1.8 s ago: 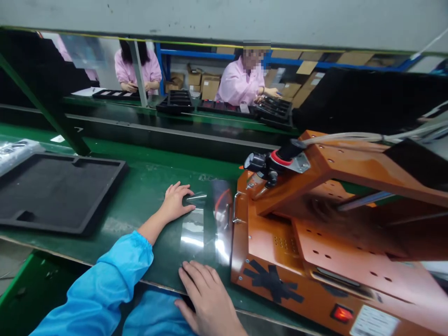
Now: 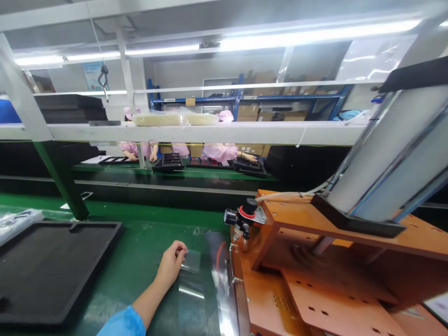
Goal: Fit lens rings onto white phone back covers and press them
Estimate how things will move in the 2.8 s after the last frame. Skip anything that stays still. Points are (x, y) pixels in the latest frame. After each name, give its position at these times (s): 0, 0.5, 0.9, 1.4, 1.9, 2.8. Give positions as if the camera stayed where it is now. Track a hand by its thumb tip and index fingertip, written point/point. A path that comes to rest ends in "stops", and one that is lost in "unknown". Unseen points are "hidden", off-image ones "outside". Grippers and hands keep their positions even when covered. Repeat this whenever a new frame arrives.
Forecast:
clear plastic film sheet: (190, 287) (192, 291) (187, 289) (186, 275) (192, 266) (185, 284)
left hand: (188, 249)/(185, 252) (189, 255)/(189, 251) (186, 249)/(181, 244) (188, 254)/(179, 251) (194, 265)/(192, 261) (188, 273)/(184, 276)

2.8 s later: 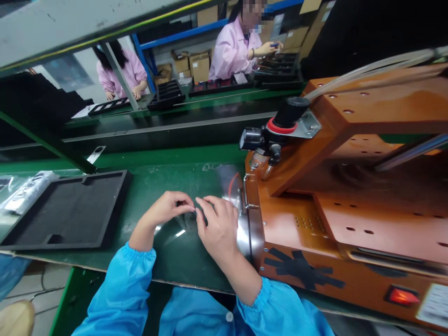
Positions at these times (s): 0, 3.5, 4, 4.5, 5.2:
white phone back cover: (96, 154) (143, 147) (142, 150) (165, 216) (168, 259)
clear plastic film sheet: (190, 218) hidden hidden (221, 288) hidden
left hand: (196, 206)/(192, 209) (141, 157)/(132, 152) (145, 157)/(136, 153) (153, 220)/(163, 214) (184, 302)/(173, 261)

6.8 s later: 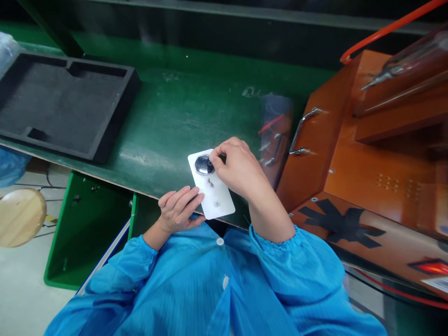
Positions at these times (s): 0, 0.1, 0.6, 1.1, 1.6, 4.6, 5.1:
white phone back cover: (211, 184) (211, 184) (211, 184) (211, 185) (211, 185) hidden (414, 216)
right hand: (215, 157)/(211, 164) (215, 157)/(211, 164) (214, 156)/(211, 162) (214, 154)/(211, 160) (213, 153)/(210, 159) outside (408, 290)/(411, 277)

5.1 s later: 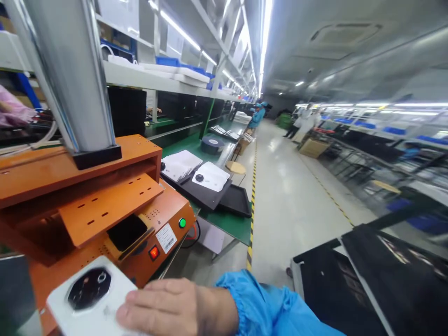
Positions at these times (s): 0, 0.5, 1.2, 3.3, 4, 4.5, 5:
white phone back cover: (98, 303) (137, 235) (125, 227) (140, 246) hidden hidden hidden
right hand: outside/(122, 335) (150, 229)/(128, 229) (149, 237)/(124, 232) outside outside unknown

